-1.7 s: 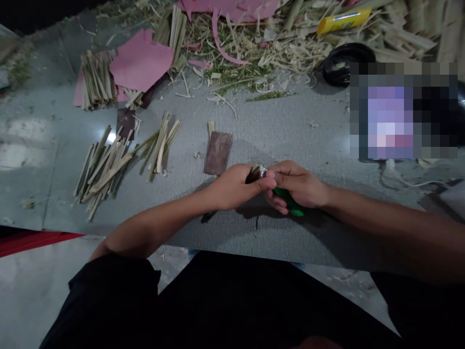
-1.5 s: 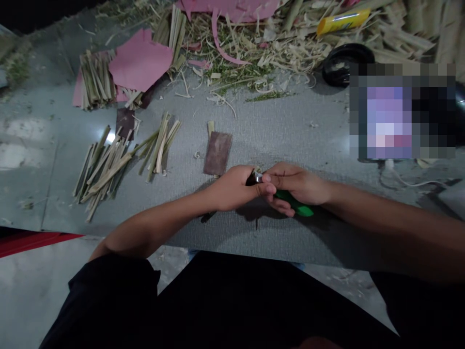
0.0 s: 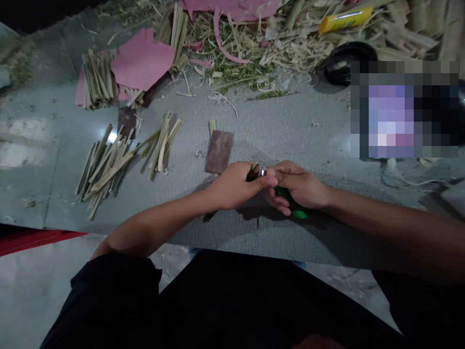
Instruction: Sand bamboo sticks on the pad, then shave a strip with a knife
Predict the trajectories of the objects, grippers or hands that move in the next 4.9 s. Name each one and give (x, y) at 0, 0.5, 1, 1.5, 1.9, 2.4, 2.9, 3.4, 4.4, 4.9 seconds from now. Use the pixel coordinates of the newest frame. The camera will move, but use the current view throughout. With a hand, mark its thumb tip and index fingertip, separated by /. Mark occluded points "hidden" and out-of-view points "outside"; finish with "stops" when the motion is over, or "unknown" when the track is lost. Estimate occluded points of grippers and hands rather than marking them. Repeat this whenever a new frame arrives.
green utility knife: (281, 193) (279, 196) (283, 195) (278, 191) (282, 174) (287, 174) (286, 191) stops
left hand: (289, 176)/(256, 190) (285, 177)/(257, 192) (289, 184)/(254, 192) (286, 172)/(258, 190) (275, 192)/(259, 183) (283, 171)/(257, 183) (294, 185)/(263, 198) (290, 191)/(262, 199) (283, 173)/(256, 192) (288, 177)/(257, 190)
right hand: (259, 175)/(273, 194) (253, 178)/(269, 198) (253, 180)/(274, 197) (263, 162)/(270, 188) (256, 166)/(264, 172) (277, 146)/(273, 171) (260, 181)/(272, 196) (257, 185)/(271, 198) (258, 171)/(269, 189) (255, 179)/(271, 194)

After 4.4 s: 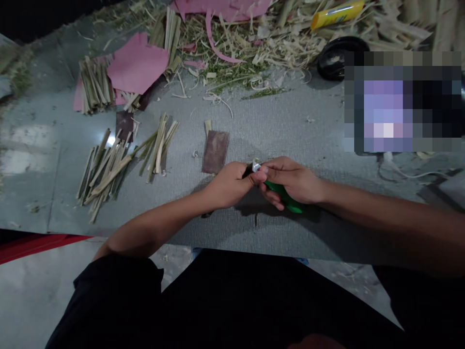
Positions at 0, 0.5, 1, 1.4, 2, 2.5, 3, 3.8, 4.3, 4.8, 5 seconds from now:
right hand: (252, 169)/(265, 187) (250, 177)/(267, 192) (249, 175)/(264, 190) (250, 171)/(266, 187) (249, 177)/(266, 190) (248, 173)/(264, 187) (248, 169)/(265, 184) (248, 172)/(264, 186) (244, 168)/(265, 186) (247, 172)/(267, 190) (258, 153)/(266, 177)

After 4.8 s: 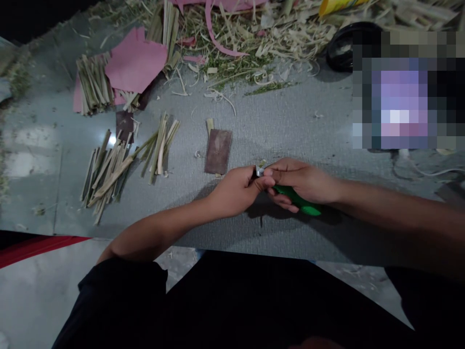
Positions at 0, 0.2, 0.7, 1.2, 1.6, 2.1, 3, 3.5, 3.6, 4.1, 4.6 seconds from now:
green utility knife: (287, 192) (284, 186) (288, 176) (287, 189) (291, 191) (287, 192) stops
left hand: (283, 175)/(260, 190) (283, 170)/(258, 190) (284, 178)/(255, 186) (290, 185)/(262, 189) (290, 182)/(260, 193) (286, 176)/(257, 188) (281, 173)/(250, 177) stops
right hand: (252, 174)/(273, 191) (263, 153)/(272, 177) (270, 147)/(273, 166) (265, 172)/(280, 191) (259, 178)/(278, 194) (260, 172)/(275, 190) (258, 168)/(269, 186) (255, 175)/(272, 191) (258, 170)/(272, 188) (254, 172)/(270, 189) (254, 173)/(269, 189)

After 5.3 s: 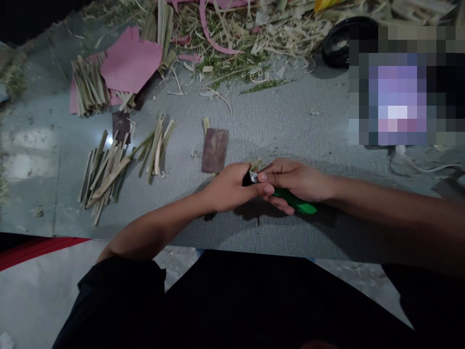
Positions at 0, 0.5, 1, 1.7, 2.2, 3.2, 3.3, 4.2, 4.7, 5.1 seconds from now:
left hand: (285, 189)/(256, 190) (286, 190)/(255, 193) (284, 181)/(257, 193) (286, 184)/(259, 193) (291, 197)/(249, 190) (288, 198)/(257, 197) (289, 200)/(255, 197) (286, 187)/(259, 197) (288, 197)/(249, 192) (287, 201)/(256, 200)

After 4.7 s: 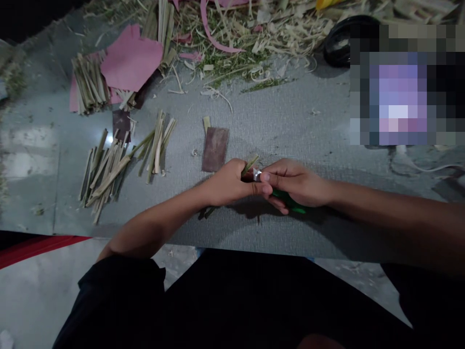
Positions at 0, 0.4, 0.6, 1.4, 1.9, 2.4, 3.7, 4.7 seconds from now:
left hand: (288, 196)/(249, 191) (288, 200)/(256, 199) (285, 194)/(254, 196) (286, 183)/(255, 193) (285, 192)/(259, 197) (285, 195)/(259, 197) (285, 201)/(254, 198) (286, 193)/(253, 195)
right hand: (253, 179)/(271, 195) (250, 182)/(270, 197) (248, 180)/(267, 195) (254, 170)/(268, 188) (246, 176)/(267, 193) (246, 179)/(265, 196) (247, 180)/(263, 198) (247, 172)/(265, 191)

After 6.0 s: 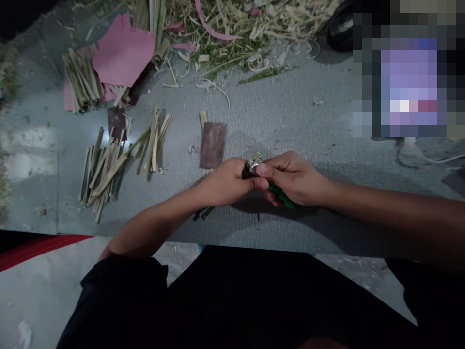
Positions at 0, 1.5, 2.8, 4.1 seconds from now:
green utility knife: (275, 189) (282, 186) (281, 181) (285, 186)
left hand: (286, 186)/(262, 198) (289, 188)/(260, 192) (288, 177)/(258, 185) (289, 183)/(258, 186)
right hand: (246, 168)/(269, 190) (248, 169)/(268, 190) (253, 158)/(268, 182) (249, 174)/(270, 188)

